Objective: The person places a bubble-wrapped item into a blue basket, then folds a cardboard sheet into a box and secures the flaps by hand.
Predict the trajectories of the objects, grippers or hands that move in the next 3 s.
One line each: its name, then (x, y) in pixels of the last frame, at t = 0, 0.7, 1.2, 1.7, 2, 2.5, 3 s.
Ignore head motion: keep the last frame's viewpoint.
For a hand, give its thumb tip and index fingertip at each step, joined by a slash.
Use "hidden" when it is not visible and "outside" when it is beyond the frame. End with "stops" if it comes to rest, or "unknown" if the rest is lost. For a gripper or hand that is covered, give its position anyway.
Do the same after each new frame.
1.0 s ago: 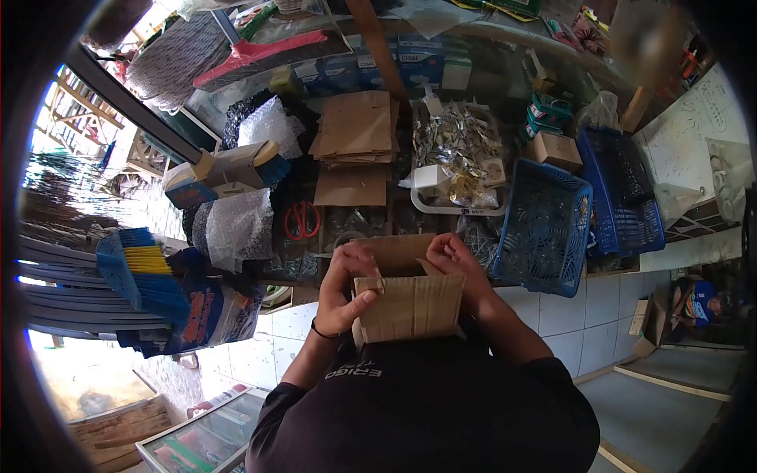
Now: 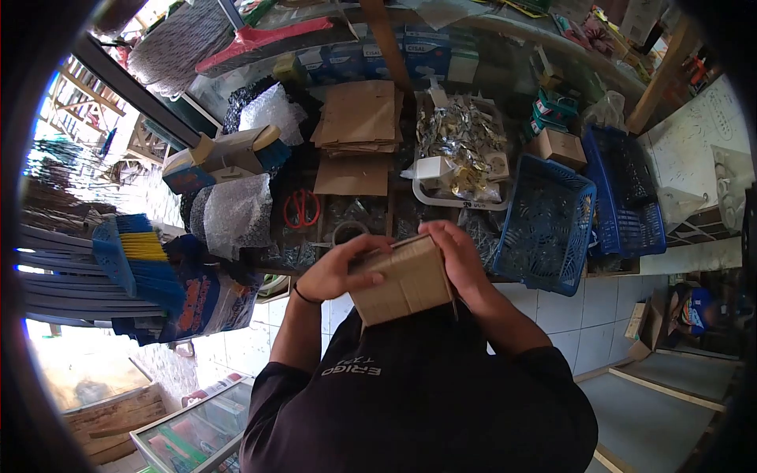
small brown cardboard box: (400, 280) (407, 238) (412, 218) (472, 221) (491, 229) (425, 236) (436, 242)
left hand: (383, 281)/(389, 252) (357, 227)/(379, 217) (358, 210)/(389, 204) (423, 209)/(449, 204) (452, 225)/(462, 213) (421, 262)/(404, 225) (413, 261)/(432, 236)
right hand: (433, 229)/(421, 227) (427, 245)/(457, 200) (419, 287)/(432, 223) (481, 261)/(492, 231) (513, 236)/(528, 219) (461, 219)/(441, 224) (460, 219)/(451, 227)

